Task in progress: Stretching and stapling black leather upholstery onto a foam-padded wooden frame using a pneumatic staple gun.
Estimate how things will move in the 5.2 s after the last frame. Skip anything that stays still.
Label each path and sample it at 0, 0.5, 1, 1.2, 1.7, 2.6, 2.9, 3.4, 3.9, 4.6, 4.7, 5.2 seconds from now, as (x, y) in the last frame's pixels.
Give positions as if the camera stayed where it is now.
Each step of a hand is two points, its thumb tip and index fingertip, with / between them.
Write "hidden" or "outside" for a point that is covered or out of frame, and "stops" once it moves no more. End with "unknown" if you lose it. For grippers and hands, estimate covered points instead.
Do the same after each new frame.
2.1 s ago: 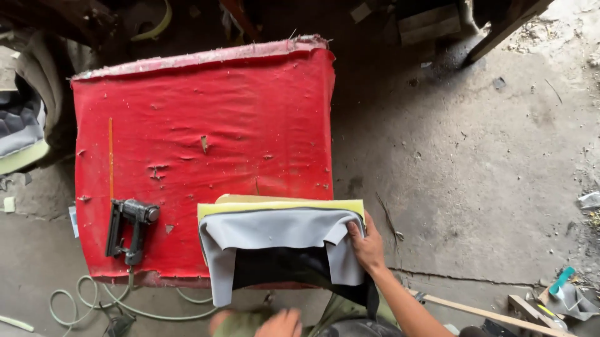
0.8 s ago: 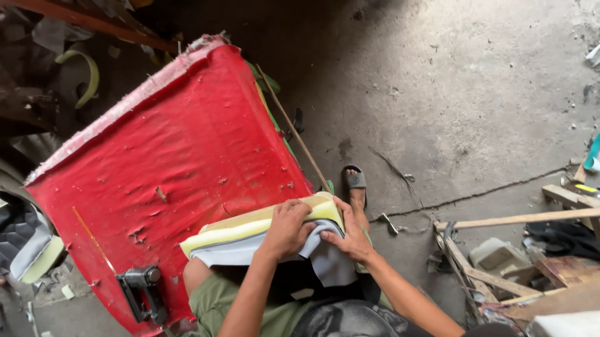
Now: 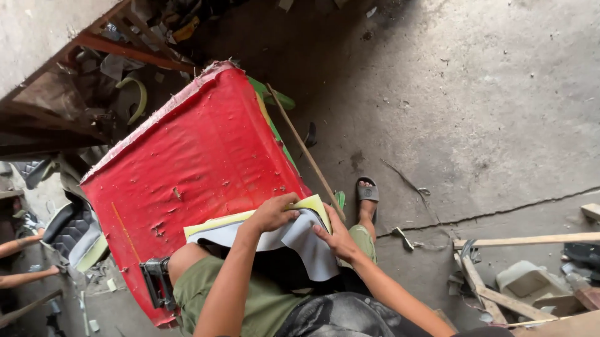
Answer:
black leather cover: (279, 253) (279, 256) (280, 262) (281, 263) (280, 258) (275, 278) (279, 263) (287, 246) (300, 263) (299, 261) (299, 264) (277, 255)
foam-padded wooden frame: (244, 218) (244, 222) (246, 222) (247, 222) (245, 222) (244, 218) (244, 221) (203, 227) (224, 221) (218, 220) (216, 224) (214, 227)
left hand: (300, 216)/(299, 208) (299, 216)/(299, 203) (299, 216)/(296, 213) (299, 214)/(297, 208) (296, 217)/(301, 207) (288, 253)/(296, 218) (287, 226)/(300, 216) (293, 207)/(302, 202) (316, 232)/(320, 227) (321, 220)/(321, 214) (318, 222)/(327, 211) (335, 276)/(325, 251)
right hand: (311, 227)/(320, 202) (313, 217)/(319, 201) (306, 220)/(317, 202) (320, 220)/(326, 210) (329, 248)/(333, 236) (288, 248)/(305, 223) (314, 230)/(311, 219) (311, 200)/(323, 208) (334, 231)/(343, 243) (340, 226)/(339, 234) (342, 227)/(342, 230) (326, 226)/(324, 219)

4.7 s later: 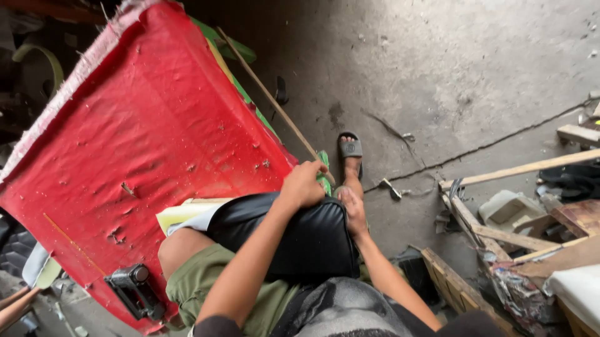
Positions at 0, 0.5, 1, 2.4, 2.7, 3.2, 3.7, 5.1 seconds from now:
black leather cover: (300, 238) (276, 237) (264, 232) (276, 238) (276, 234) (269, 242) (280, 235) (292, 212)
foam-padded wooden frame: (189, 212) (188, 219) (185, 208) (286, 180) (283, 182) (279, 182) (309, 175) (328, 164)
left hand: (317, 188)/(325, 174) (350, 250)/(335, 224) (270, 249)/(260, 250) (254, 215)/(261, 177) (270, 218)/(261, 172) (267, 196)/(256, 182) (294, 186)/(289, 173) (316, 169)/(308, 169)
right hand: (341, 187)/(338, 190) (330, 193)/(323, 184) (307, 231)/(300, 197) (295, 205)/(310, 164) (297, 204)/(305, 170) (284, 198)/(292, 167) (318, 187)/(320, 166) (334, 181)/(337, 173)

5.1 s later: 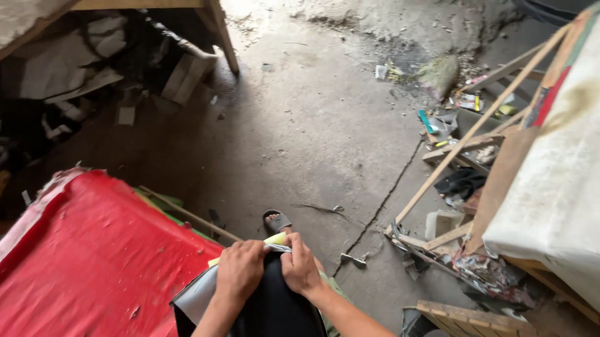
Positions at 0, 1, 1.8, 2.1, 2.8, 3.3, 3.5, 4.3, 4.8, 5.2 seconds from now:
black leather cover: (262, 304) (269, 312) (266, 303) (268, 303) (271, 302) (264, 297) (265, 301) outside outside outside
foam-padded wooden frame: (275, 240) hidden hidden hidden hidden hidden hidden hidden outside outside
left hand: (267, 249)/(260, 253) (266, 236)/(262, 244) (268, 242)/(260, 245) (268, 240)/(260, 250) (285, 243)/(265, 238) (265, 246)/(241, 246) (260, 248)/(238, 254) outside outside outside
right hand: (287, 252)/(286, 245) (277, 245)/(279, 245) (275, 230)/(266, 240) (277, 216)/(256, 250) (265, 249)/(264, 254) (256, 248)/(259, 254) (257, 249)/(262, 256) outside outside outside

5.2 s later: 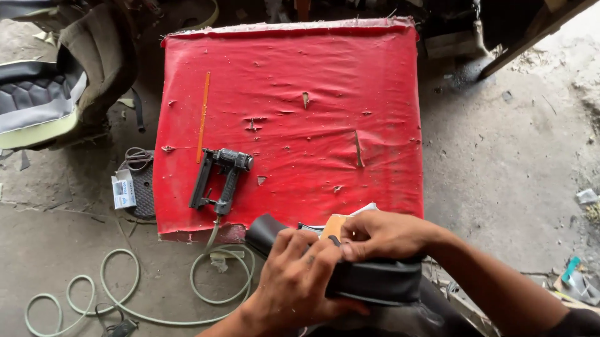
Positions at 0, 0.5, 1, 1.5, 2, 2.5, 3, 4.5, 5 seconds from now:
black leather cover: (352, 279) (319, 289) (328, 300) (339, 314) (347, 330) (340, 327) (359, 316) (326, 318) (372, 253)
foam-padded wooden frame: (336, 227) (343, 227) (362, 229) (369, 234) (371, 238) (379, 233) (391, 228) (385, 233) (398, 225)
pneumatic staple gun: (219, 180) (220, 174) (209, 179) (285, 225) (302, 243) (334, 246) (332, 243) (367, 246) (233, 146)
left hand: (369, 312)/(338, 253) (245, 182)/(220, 165) (207, 198)/(194, 197) (268, 236)/(266, 225) (275, 243)/(277, 242) (300, 258)/(302, 245) (301, 257)/(303, 242) (337, 248)/(333, 246) (223, 172)/(220, 152)
right hand: (340, 254)/(360, 252) (324, 271)/(358, 273) (333, 280)/(361, 291) (331, 283)/(361, 296) (336, 291)/(370, 300) (351, 273)/(361, 275) (401, 294)/(397, 278) (366, 293)/(371, 293) (416, 324)/(404, 253)

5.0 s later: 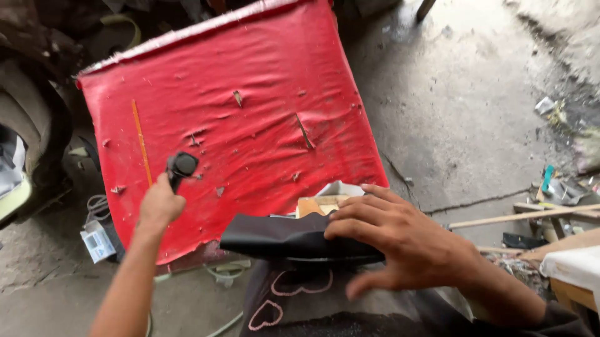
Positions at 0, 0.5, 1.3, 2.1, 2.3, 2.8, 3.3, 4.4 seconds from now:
black leather cover: (300, 241) (372, 157) (393, 185) (372, 187) (372, 173) (370, 163) (388, 150) (362, 140)
foam-padded wooden frame: (319, 206) (352, 186) (396, 158) hidden hidden hidden (408, 121) (375, 119)
pneumatic staple gun: (178, 170) (200, 200) (200, 200) (200, 200) (200, 200) hidden hidden hidden
left hand: (175, 198)/(168, 179) (291, 206)/(287, 203) (371, 221)/(360, 150) (355, 170)/(348, 141) (387, 145)/(378, 128) (395, 128)/(382, 139) (417, 125)/(408, 126) (360, 112)/(368, 109)
right hand: (354, 294)/(329, 231) (452, 118)/(450, 111) (412, 184)/(434, 147) (399, 145)/(425, 128) (426, 125)/(434, 125) (397, 131)/(402, 128) (397, 137)/(421, 125) (381, 150)/(385, 134)

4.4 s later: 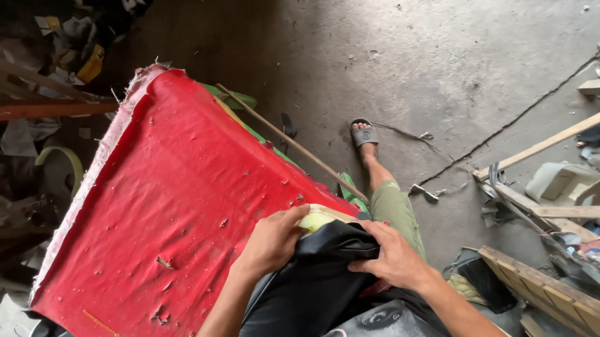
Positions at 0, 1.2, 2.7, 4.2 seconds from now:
black leather cover: (319, 276) (319, 255) (335, 269) (331, 250)
foam-padded wooden frame: (323, 218) (330, 211) (347, 227) (344, 213)
left hand: (298, 229)/(307, 212) (299, 237)/(313, 214) (316, 222)/(311, 219) (319, 210)/(312, 205)
right hand: (351, 267)/(348, 226) (322, 233)/(343, 221) (368, 265)/(376, 244) (356, 235)/(353, 199)

